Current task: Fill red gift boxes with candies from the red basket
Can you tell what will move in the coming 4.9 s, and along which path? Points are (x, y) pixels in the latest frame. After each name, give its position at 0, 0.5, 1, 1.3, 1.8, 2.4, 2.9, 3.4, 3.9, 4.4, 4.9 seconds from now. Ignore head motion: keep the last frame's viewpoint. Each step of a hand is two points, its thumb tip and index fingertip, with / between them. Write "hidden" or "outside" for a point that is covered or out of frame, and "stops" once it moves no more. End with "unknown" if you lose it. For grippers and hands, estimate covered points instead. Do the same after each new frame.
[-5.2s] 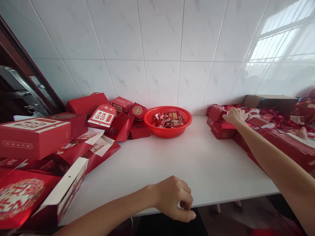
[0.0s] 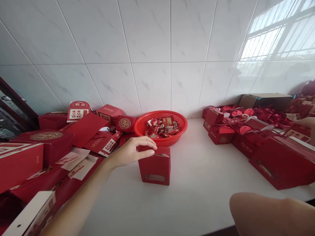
red gift box with oval window: (155, 166) (156, 166) (159, 165) (160, 166) (161, 164) (162, 166) (159, 171) (160, 164) stops
handful of red wrapped candies: hidden hidden hidden hidden hidden hidden hidden hidden (168, 127) (173, 123) (174, 122)
left hand: (155, 152)/(156, 151) (158, 151)/(159, 147) (158, 152)/(159, 141) (159, 153)/(158, 138) (160, 150)/(160, 145) (152, 151)/(159, 142) (151, 154)/(160, 144) (153, 144)/(158, 143) (162, 138)/(165, 138) (162, 144)/(169, 134) (163, 142)/(167, 142)

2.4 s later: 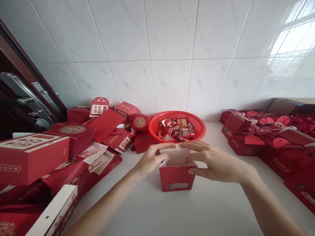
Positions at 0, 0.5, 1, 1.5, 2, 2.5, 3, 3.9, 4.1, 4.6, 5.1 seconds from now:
red gift box with oval window: (177, 172) (175, 178) (177, 171) stops
handful of red wrapped candies: hidden hidden hidden (183, 129) (189, 126) (190, 125) (191, 123) (187, 122) (188, 122) (190, 122) (191, 121)
left hand: (169, 156)/(176, 147) (169, 159)/(177, 149) (171, 149)/(176, 148) (177, 141)/(180, 141) (176, 147)/(183, 136) (177, 145)/(182, 146) (181, 123)/(179, 118) (179, 118)/(177, 113) (176, 121)/(174, 113) unknown
right hand: (191, 169)/(186, 168) (197, 150)/(189, 144) (180, 141)/(177, 138) (185, 130)/(181, 131) (191, 126)/(186, 122) (190, 123)/(188, 120) (190, 121)/(189, 116) (182, 123)/(185, 122) (184, 122)/(187, 122) (187, 122)/(189, 122) (189, 119)/(191, 119)

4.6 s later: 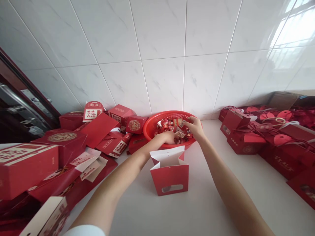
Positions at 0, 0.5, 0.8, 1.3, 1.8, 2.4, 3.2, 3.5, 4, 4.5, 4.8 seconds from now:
right hand: (183, 122)/(185, 122) (185, 119)/(187, 120) (185, 118)/(187, 120) (185, 118)/(185, 119) (184, 119)/(184, 119) (183, 120)/(186, 122) (182, 118)/(186, 121) (183, 116)/(185, 119) (181, 116)/(185, 119) (188, 116)/(190, 116) (188, 116)/(191, 116)

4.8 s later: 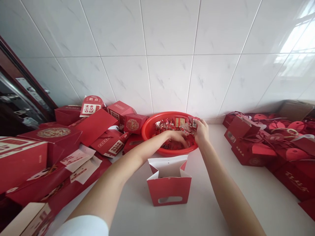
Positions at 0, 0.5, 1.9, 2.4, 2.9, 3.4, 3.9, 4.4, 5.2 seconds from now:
red gift box with oval window: (169, 186) (169, 186) (169, 186) (169, 186) (169, 186) (169, 186) (170, 179) stops
handful of red wrapped candies: (194, 125) (196, 124) (188, 125) (188, 124) (182, 128) (175, 150) (176, 151) (176, 154) (172, 155)
handful of red wrapped candies: hidden hidden (174, 118) (174, 120) (163, 132) (136, 165) (152, 162) (149, 160) (151, 157)
left hand: (187, 149)/(189, 144) (185, 144)/(186, 139) (180, 121)/(179, 120) (181, 118)/(180, 120) unknown
right hand: (192, 119)/(195, 120) (195, 120)/(197, 120) (185, 122)/(187, 120) (185, 121)/(186, 120) (176, 129)/(173, 122) (171, 155)/(166, 148) (176, 152)/(175, 153) (172, 155)/(179, 163) (171, 153)/(167, 151)

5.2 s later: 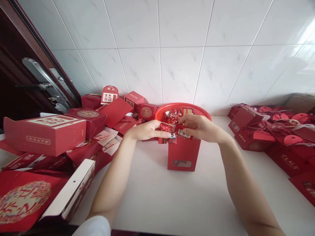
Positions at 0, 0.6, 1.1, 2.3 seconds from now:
handful of red wrapped candies: (167, 133) (166, 132) (171, 126) (170, 121)
left hand: (173, 137)/(171, 138) (172, 135)/(168, 135) (176, 128)/(169, 132) (173, 113)/(177, 122)
right hand: (184, 130)/(180, 129) (186, 133)/(184, 134) (181, 127)/(178, 127) (183, 130)/(180, 118)

